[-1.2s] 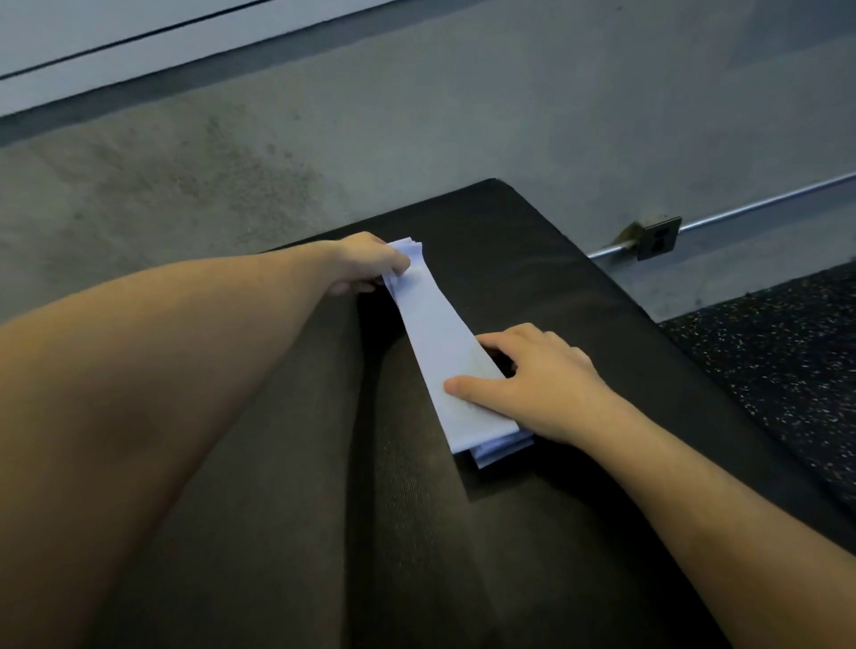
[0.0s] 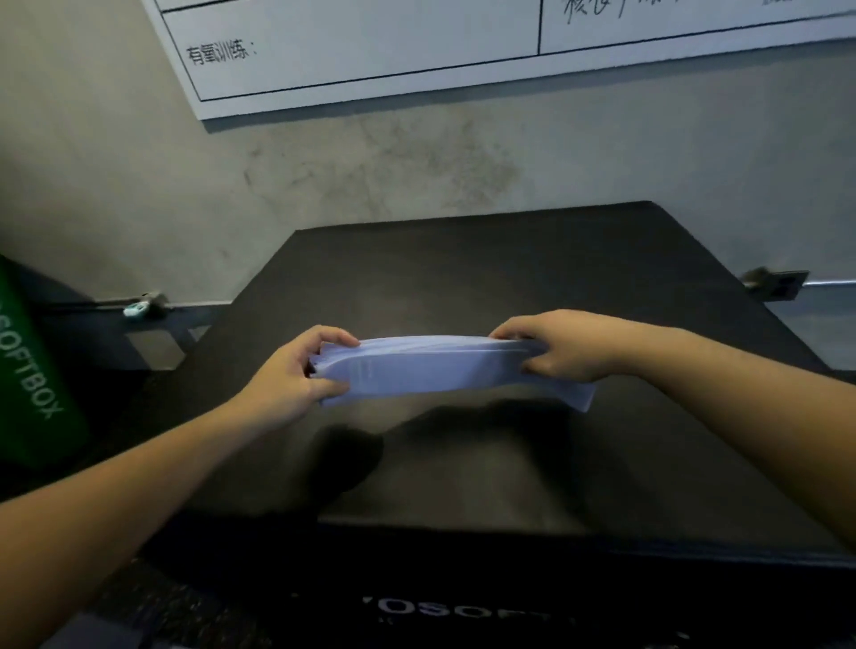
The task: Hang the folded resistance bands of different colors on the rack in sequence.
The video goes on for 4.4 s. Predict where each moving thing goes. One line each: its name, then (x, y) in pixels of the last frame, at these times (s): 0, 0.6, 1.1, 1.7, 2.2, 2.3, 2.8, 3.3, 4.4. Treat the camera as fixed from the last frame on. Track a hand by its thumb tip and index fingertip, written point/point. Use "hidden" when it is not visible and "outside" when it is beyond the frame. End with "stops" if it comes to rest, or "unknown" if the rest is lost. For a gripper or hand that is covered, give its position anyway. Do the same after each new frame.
stack of pale lavender resistance bands: (441, 365) (389, 415) (386, 421) (386, 419) (382, 415) (351, 415) outside hidden outside
left hand: (348, 388)/(357, 349) (298, 443)/(312, 384) (306, 443)/(307, 427) (331, 446)/(337, 391) (326, 436)/(306, 423) (289, 443)/(284, 417) outside unknown
right hand: (521, 366)/(488, 337) (464, 413)/(437, 383) (451, 410)/(445, 391) (453, 420)/(439, 390) (452, 405)/(440, 389) (418, 404)/(408, 388) outside outside outside

